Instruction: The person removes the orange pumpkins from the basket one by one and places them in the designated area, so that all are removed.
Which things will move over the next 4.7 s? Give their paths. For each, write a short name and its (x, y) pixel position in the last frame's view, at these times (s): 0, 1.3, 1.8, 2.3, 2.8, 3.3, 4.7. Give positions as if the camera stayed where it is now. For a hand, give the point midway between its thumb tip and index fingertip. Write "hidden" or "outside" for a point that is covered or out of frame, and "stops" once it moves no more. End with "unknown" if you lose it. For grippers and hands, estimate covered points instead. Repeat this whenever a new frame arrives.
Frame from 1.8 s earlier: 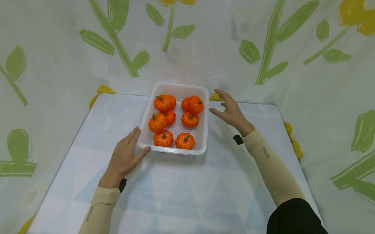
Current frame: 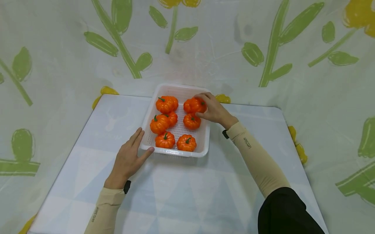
small orange pumpkin: (198, 106) (225, 105) (226, 114) stops
right hand: (193, 106) (222, 105) (223, 113) (222, 113) (223, 107) (209, 96) (152, 121)

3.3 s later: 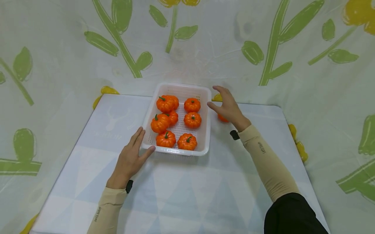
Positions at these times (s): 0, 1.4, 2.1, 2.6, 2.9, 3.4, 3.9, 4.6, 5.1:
small orange pumpkin: (160, 124) (160, 124) (159, 123) (159, 123) (161, 119) (171, 107) (200, 99) (243, 103) (251, 111)
right hand: (209, 95) (153, 120) (155, 122) (155, 122) (156, 118) (166, 106) (198, 97) (242, 101) (250, 109)

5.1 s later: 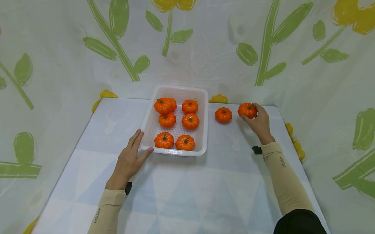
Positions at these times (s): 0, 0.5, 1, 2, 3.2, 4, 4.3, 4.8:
right hand: (247, 109) (246, 114) (245, 116) (233, 102) (180, 140) (180, 146) (179, 146) (179, 143)

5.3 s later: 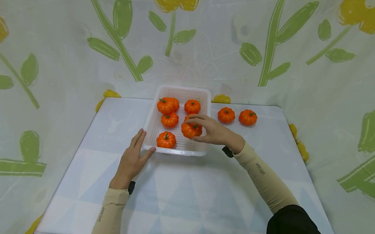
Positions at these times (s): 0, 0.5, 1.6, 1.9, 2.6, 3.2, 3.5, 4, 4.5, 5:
small orange pumpkin: (192, 129) (211, 120) (252, 109) (260, 110) (268, 117) (266, 119) stops
right hand: (188, 132) (208, 122) (249, 108) (257, 109) (267, 115) (265, 116) (262, 115) (263, 115) (266, 111) (257, 99)

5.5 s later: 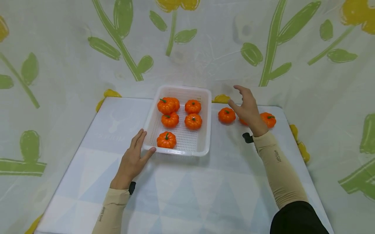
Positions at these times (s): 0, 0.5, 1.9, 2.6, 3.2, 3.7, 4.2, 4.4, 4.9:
small orange pumpkin: (166, 106) (166, 106) (165, 105) (169, 101) (187, 94) (212, 99) (228, 114) (230, 119) (230, 126)
right hand: (231, 94) (200, 91) (163, 103) (167, 98) (184, 93) (211, 98) (227, 113) (229, 120) (229, 126)

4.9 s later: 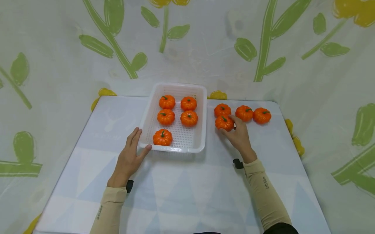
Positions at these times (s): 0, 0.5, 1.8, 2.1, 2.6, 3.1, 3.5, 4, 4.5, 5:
small orange pumpkin: (224, 123) (221, 125) (215, 128) (215, 128) (215, 128) (215, 128) (215, 128) (215, 128) (215, 128) hidden
right hand: (224, 123) (222, 125) (222, 124) (225, 121) (220, 115) (206, 109) (197, 105) (186, 104) (180, 114) (182, 120)

